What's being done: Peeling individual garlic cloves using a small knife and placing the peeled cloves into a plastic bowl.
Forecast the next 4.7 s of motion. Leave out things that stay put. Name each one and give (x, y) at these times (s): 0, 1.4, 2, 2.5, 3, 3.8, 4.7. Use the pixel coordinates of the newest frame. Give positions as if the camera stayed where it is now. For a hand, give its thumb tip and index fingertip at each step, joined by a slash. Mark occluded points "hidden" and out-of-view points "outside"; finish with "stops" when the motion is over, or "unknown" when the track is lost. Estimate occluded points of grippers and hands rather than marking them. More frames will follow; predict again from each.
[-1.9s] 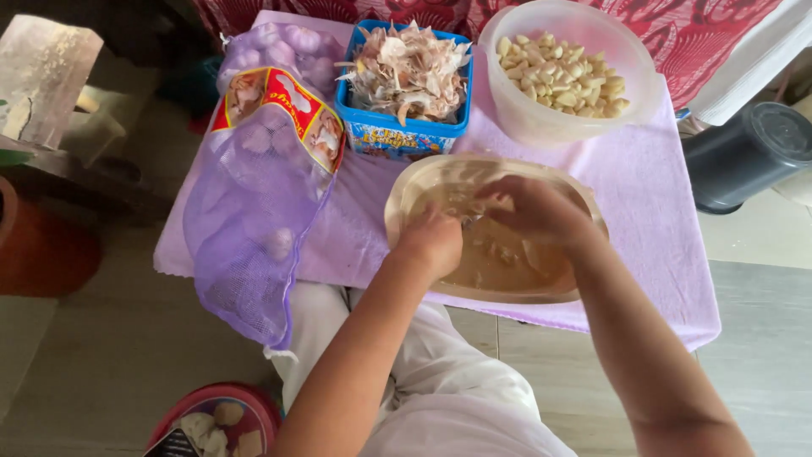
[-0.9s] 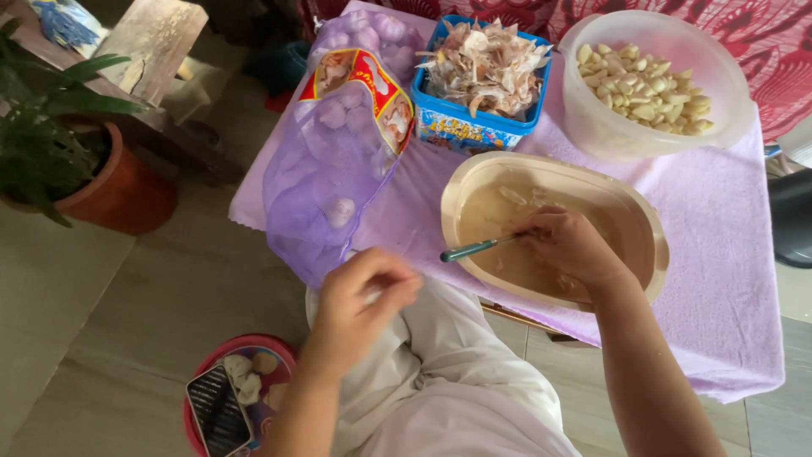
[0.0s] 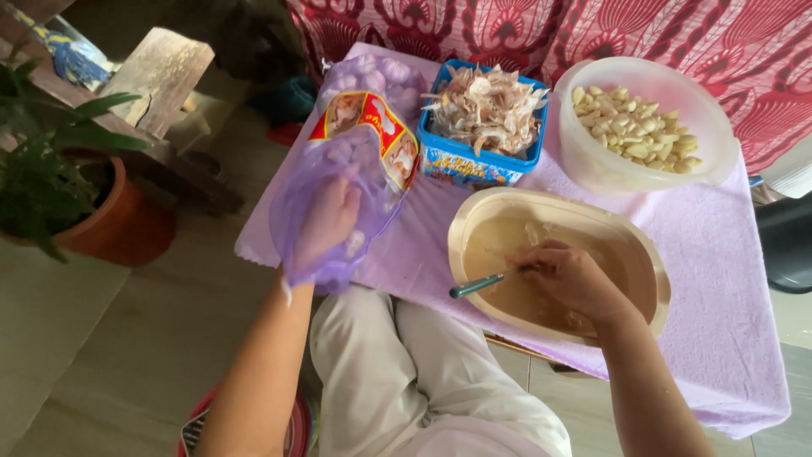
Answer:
purple mesh garlic bag: (345, 171) (345, 165) (349, 177) (366, 189) (357, 202) stops
purple-white garlic bulb: hidden hidden hidden (348, 244) (311, 393) (524, 242) (551, 248)
small purple garlic bulb: hidden hidden hidden hidden (276, 445) (501, 265) hidden
left hand: (362, 187)/(356, 190) (385, 111)/(375, 98) (380, 131)/(366, 124) (363, 256)/(352, 223) (322, 422)/(303, 375) (516, 236)/(520, 220) (500, 269)/(498, 262)
right hand: (526, 277)/(516, 266) (522, 279)/(507, 264) (522, 277)/(513, 266) (537, 285)/(529, 274) (560, 283)/(543, 264) (536, 270)/(537, 245) (544, 264)/(543, 237)

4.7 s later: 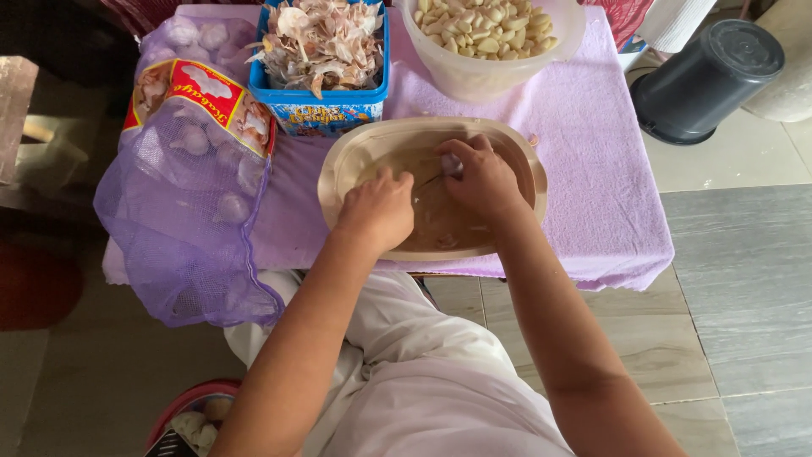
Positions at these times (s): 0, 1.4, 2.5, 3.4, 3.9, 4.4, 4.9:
small green-handled knife: hidden (403, 230) (438, 148) (433, 155) (403, 209) (372, 267) hidden
purple-white garlic bulb: (452, 164) (454, 140) (454, 144) (450, 150) (454, 157) (444, 144) (454, 153)
left hand: (400, 200)/(401, 194) (425, 189)/(432, 169) (435, 161)/(445, 119) (425, 169)/(432, 128) (424, 167)/(442, 138) (425, 162)/(431, 117) (422, 169)/(443, 136)
right hand: (450, 181)/(442, 155) (465, 141)/(457, 111) (455, 151)/(453, 120) (471, 127)/(450, 121) (475, 124)/(447, 138) (473, 129)/(449, 114) (482, 122)/(441, 134)

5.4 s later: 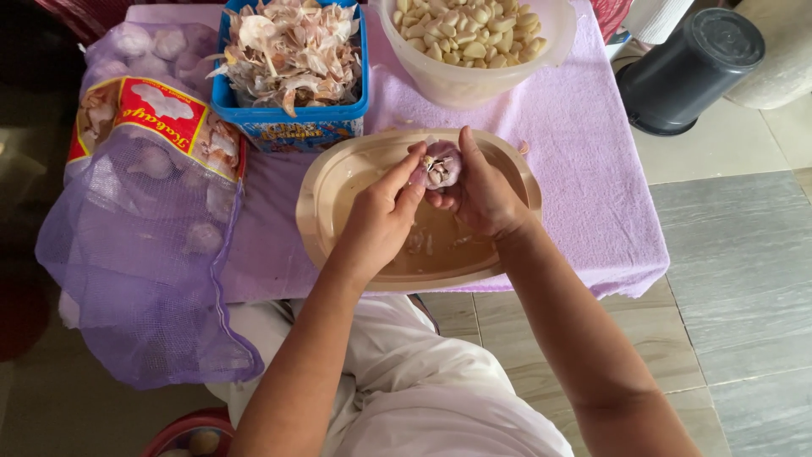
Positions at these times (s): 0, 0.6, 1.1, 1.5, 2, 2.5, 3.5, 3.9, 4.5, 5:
small green-handled knife: hidden hidden hidden hidden hidden hidden (361, 285) (322, 262) (241, 202) (182, 158)
purple-white garlic bulb: (441, 165) (434, 168) (437, 180) (435, 174) (441, 186) (433, 182) (434, 185) (454, 187) stops
piece of pink garlic skin: hidden hidden hidden hidden hidden (411, 193) (389, 166) (348, 119) outside (284, 42)
left hand: (420, 183)/(427, 141) (412, 183)/(424, 142) (412, 186)/(426, 166) (414, 203)/(425, 154) (411, 195)/(431, 178) (413, 204)/(423, 150) (386, 171)/(390, 146) (336, 129)/(343, 98) outside/(275, 34) (274, 60)/(270, 55)
right hand: (473, 126)/(429, 159) (453, 143)/(430, 154) (448, 131)/(425, 166) (450, 139)/(428, 140) (452, 135)/(424, 163) (450, 139)/(422, 153) (444, 158)/(422, 152) (460, 147)/(437, 154) stops

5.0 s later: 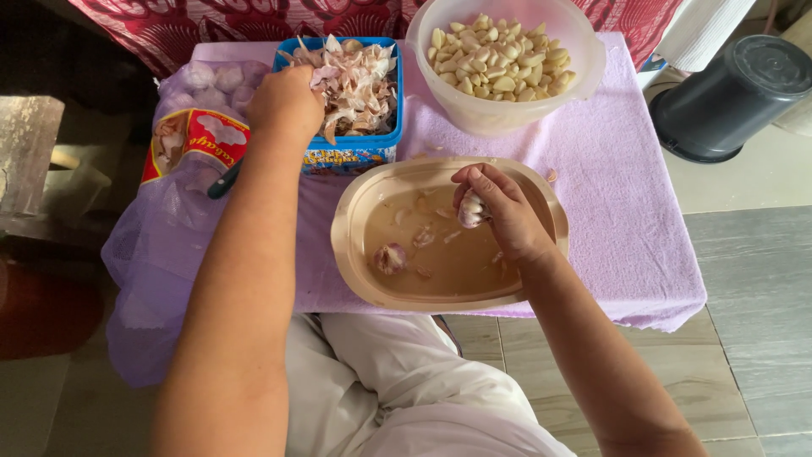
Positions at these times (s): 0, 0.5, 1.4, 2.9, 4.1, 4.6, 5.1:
small green-handled knife: (228, 179) (248, 190) (290, 214) (404, 279) (416, 287) (401, 270) (401, 271)
purple-white garlic bulb: (472, 209) (474, 208) (460, 204) (431, 211) (432, 206) (430, 203) (442, 195)
piece of pink garlic skin: (322, 79) (306, 73) hidden (304, 93) stops
left hand: (313, 94)/(310, 89) (290, 72)/(258, 61) (310, 94)/(325, 79) (427, 213)/(425, 182) (422, 200)/(423, 186) (394, 185)/(411, 178) (433, 207)/(413, 179)
right hand: (475, 172)/(454, 181) (478, 171)/(455, 180) (457, 217)/(454, 192) (436, 199)/(437, 191) (431, 197)/(437, 192) (438, 199)/(434, 183) (449, 193)/(446, 176)

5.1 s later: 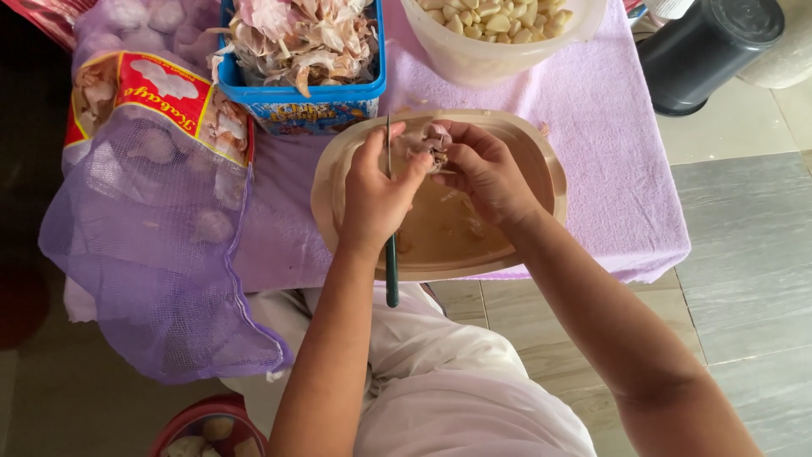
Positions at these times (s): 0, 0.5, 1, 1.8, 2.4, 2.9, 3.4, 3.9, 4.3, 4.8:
small green-handled knife: (391, 235) (398, 253) (405, 256) (388, 238) (402, 251) (406, 249) (394, 241) (394, 245) (403, 256) (387, 236)
purple-white garlic bulb: (433, 149) (429, 162) (421, 159) (420, 156) (431, 153) (422, 157) (432, 155) (420, 152) (418, 165) (410, 170)
left hand: (425, 163)/(399, 131) (448, 170)/(424, 166) (421, 162)/(412, 163) (384, 138)/(394, 141) (422, 154)/(410, 157) (423, 160)/(416, 161) (396, 152)/(403, 139) (443, 170)/(393, 131) (422, 168)/(402, 119) (382, 148)/(362, 114)
right hand: (441, 146)/(435, 128) (432, 151)/(425, 138) (425, 157)/(416, 148) (432, 162)/(418, 136) (423, 147)/(433, 139) (435, 137)/(426, 167) (456, 114)/(438, 139) (436, 133)/(428, 143) (420, 151)/(422, 156) (419, 163)/(411, 148)

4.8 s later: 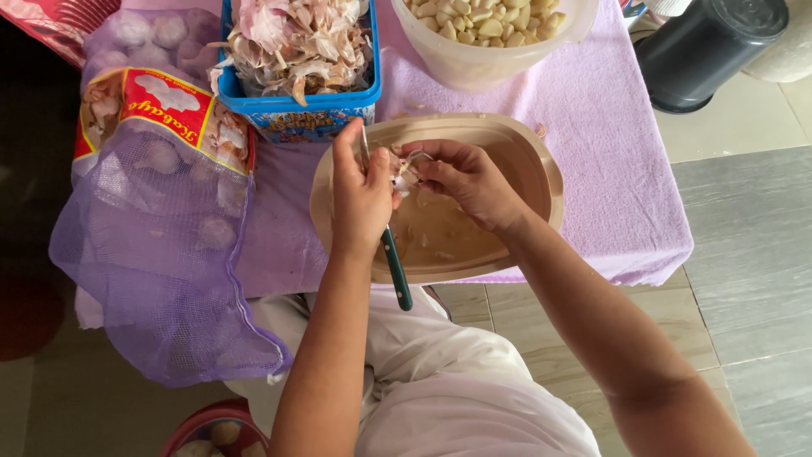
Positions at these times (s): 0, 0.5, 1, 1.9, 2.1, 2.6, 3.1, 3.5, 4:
small green-handled knife: (387, 239) (384, 234) (376, 225) (375, 227) (371, 230) (388, 267) (388, 262) (393, 268) (396, 270)
purple-white garlic bulb: (405, 173) (434, 167) (441, 191) (444, 179) stops
small purple garlic bulb: hidden hidden (387, 220) hidden hidden (430, 144) (441, 134) (436, 141) (432, 151)
left hand: (380, 152)/(361, 119) (371, 151)/(362, 135) (356, 147)/(328, 123) (345, 142)/(339, 121) (346, 146)/(331, 135) (418, 171)/(415, 144) (424, 182)/(419, 131) (419, 176)/(418, 138) (414, 169)/(414, 139)
right hand: (416, 166)/(409, 152) (445, 149)/(444, 137) (433, 212)/(416, 178) (404, 216)/(391, 199) (392, 245)/(379, 218) (431, 163)/(436, 114) (436, 158)/(440, 106) (428, 162)/(437, 118) (417, 171)/(432, 131)

